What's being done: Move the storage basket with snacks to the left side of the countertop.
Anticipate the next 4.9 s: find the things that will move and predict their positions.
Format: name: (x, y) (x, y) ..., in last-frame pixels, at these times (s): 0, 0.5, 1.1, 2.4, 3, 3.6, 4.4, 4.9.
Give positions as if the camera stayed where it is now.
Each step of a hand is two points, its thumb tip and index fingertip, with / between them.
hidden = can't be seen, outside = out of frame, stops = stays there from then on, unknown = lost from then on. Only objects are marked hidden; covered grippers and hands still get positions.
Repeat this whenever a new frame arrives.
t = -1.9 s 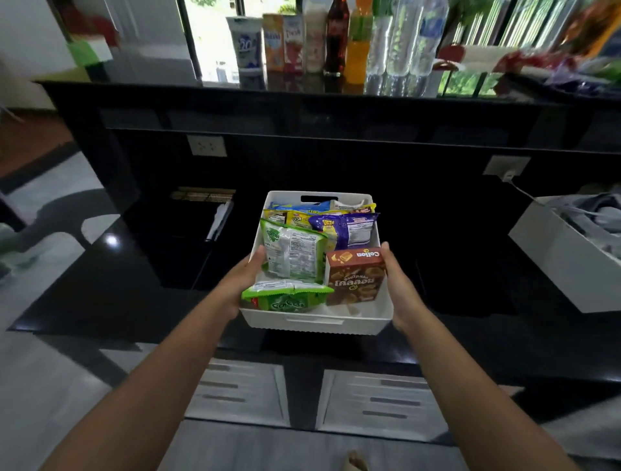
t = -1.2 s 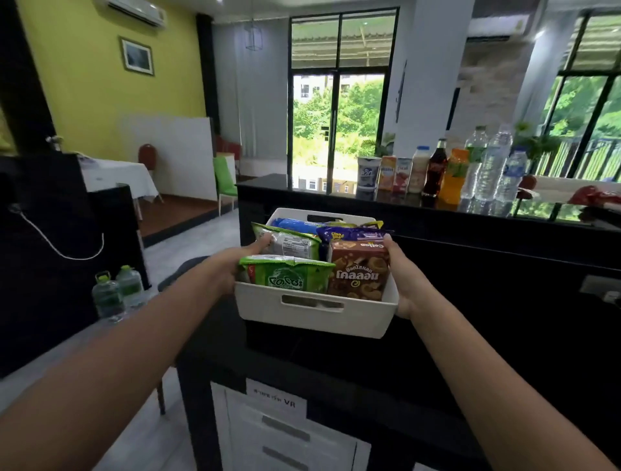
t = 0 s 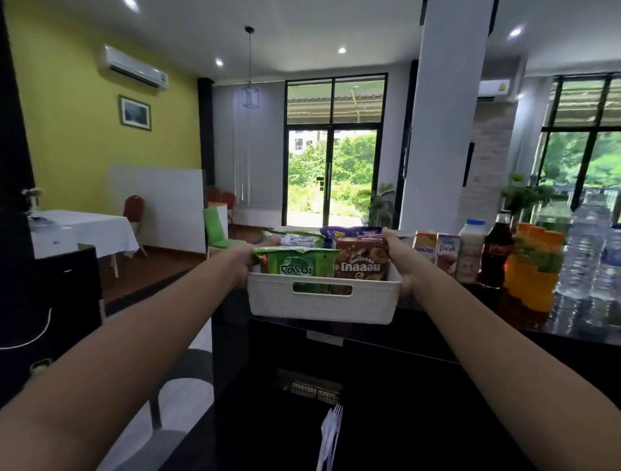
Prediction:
white plastic snack basket: (324, 286) (320, 275) (326, 269) stops
green rice cracker bag: (296, 265) (298, 255) (308, 249) (303, 246) (320, 245) (320, 243) (317, 242) (313, 237)
brown Collon box: (362, 260) (353, 255) (359, 251) (356, 253) (359, 251) (353, 249) (351, 246) (357, 245)
left hand: (287, 243)/(280, 258) (294, 236)/(285, 252) (299, 231)/(291, 240) (305, 229)/(299, 230) (317, 251)/(316, 229) (322, 251)/(314, 217) (315, 243)/(305, 214) (318, 240)/(304, 219)
right hand: (378, 228)/(362, 259) (365, 229)/(358, 254) (370, 221)/(357, 245) (348, 231)/(350, 239) (351, 243)/(349, 229) (350, 242)/(356, 220) (353, 240)/(361, 226) (352, 240)/(362, 227)

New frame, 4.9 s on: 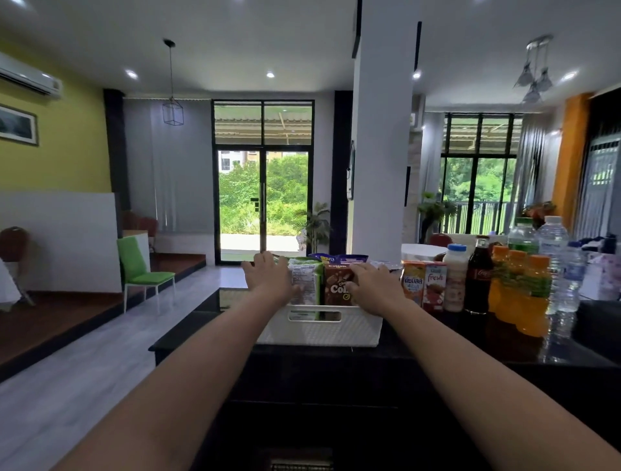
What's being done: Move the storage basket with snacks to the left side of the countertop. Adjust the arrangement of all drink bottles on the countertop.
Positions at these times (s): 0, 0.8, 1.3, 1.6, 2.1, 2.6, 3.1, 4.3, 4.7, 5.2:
small blue-label water bottle: (570, 277) (570, 277) (570, 277) (570, 277) (580, 277) (560, 279) (566, 278) (583, 279) stops
tall white-capped water bottle: (551, 253) (551, 253) (551, 253) (551, 253) (551, 253) (551, 253) (551, 253) (551, 253) (546, 266) (559, 268)
green-label water bottle: (522, 243) (522, 243) (522, 243) (522, 243) (522, 243) (522, 243) (522, 243) (527, 265) (524, 266) (535, 268)
left hand: (303, 284)/(280, 259) (370, 262)/(353, 234) (573, 289)/(546, 252) (620, 280)/(601, 244) (614, 253)/(598, 237) (581, 244)/(567, 244) (576, 243)/(578, 241) (543, 220)/(525, 211) (524, 221)/(524, 214) (546, 220)/(531, 218)
right hand: (346, 281)/(351, 264) (400, 281)/(407, 264) (590, 308)/(582, 283) outside (590, 300)/(584, 294) (564, 302)/(555, 287) (564, 301)/(560, 288) (582, 238)/(574, 222) (564, 221)/(548, 224) (559, 217)/(569, 226)

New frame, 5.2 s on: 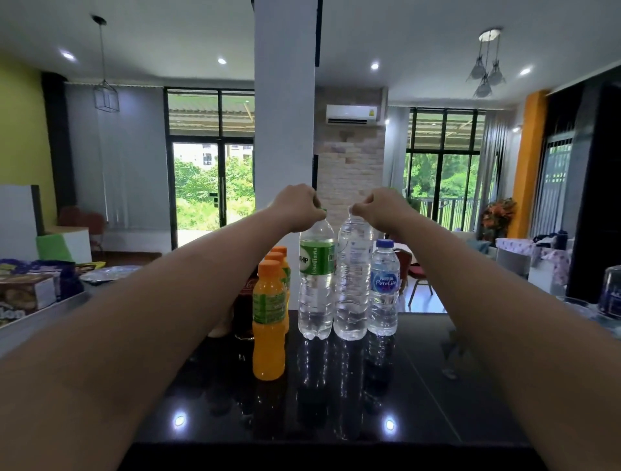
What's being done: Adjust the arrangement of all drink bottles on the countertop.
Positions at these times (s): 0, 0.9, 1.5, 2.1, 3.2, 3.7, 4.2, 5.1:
tall white-capped water bottle: (352, 275) (349, 274) (351, 275) (350, 276) (322, 277) stops
green-label water bottle: (316, 275) (314, 274) (315, 275) (303, 270) stops
orange juice bottle: (277, 259) (277, 259) (277, 259) (277, 259) (264, 303) stops
left hand: (327, 210)/(318, 207) (325, 215)/(314, 212) (330, 214)/(311, 215) (312, 224)/(298, 209) (282, 255)/(277, 252) (289, 254)/(281, 252) (285, 254)/(280, 253) (220, 237)/(219, 222)
right hand: (348, 207)/(362, 218) (336, 212)/(360, 210) (344, 213)/(359, 219) (348, 217)/(360, 219) (259, 346)/(273, 326) (260, 345)/(277, 316) (274, 342)/(281, 307) (241, 228)/(261, 199)

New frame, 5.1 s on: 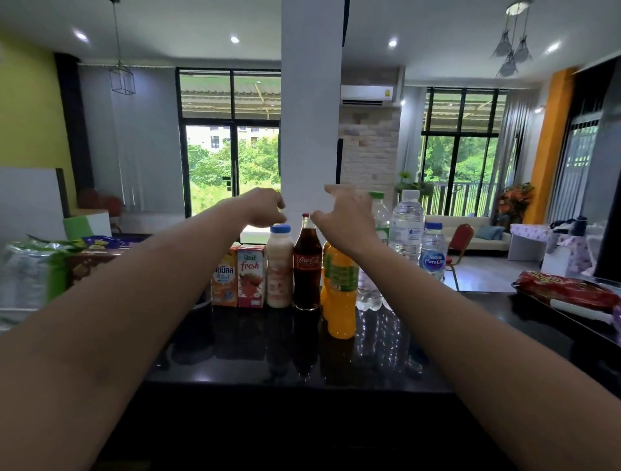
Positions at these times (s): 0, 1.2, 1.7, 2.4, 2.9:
left hand: (286, 218)/(281, 204) (282, 229)/(286, 220) (279, 234)/(280, 221) (292, 232)/(277, 232) (289, 214)/(274, 208)
right hand: (314, 210)/(327, 183) (298, 219)/(310, 215) (304, 221)/(311, 217) (303, 219)/(320, 217) (317, 209)/(329, 205)

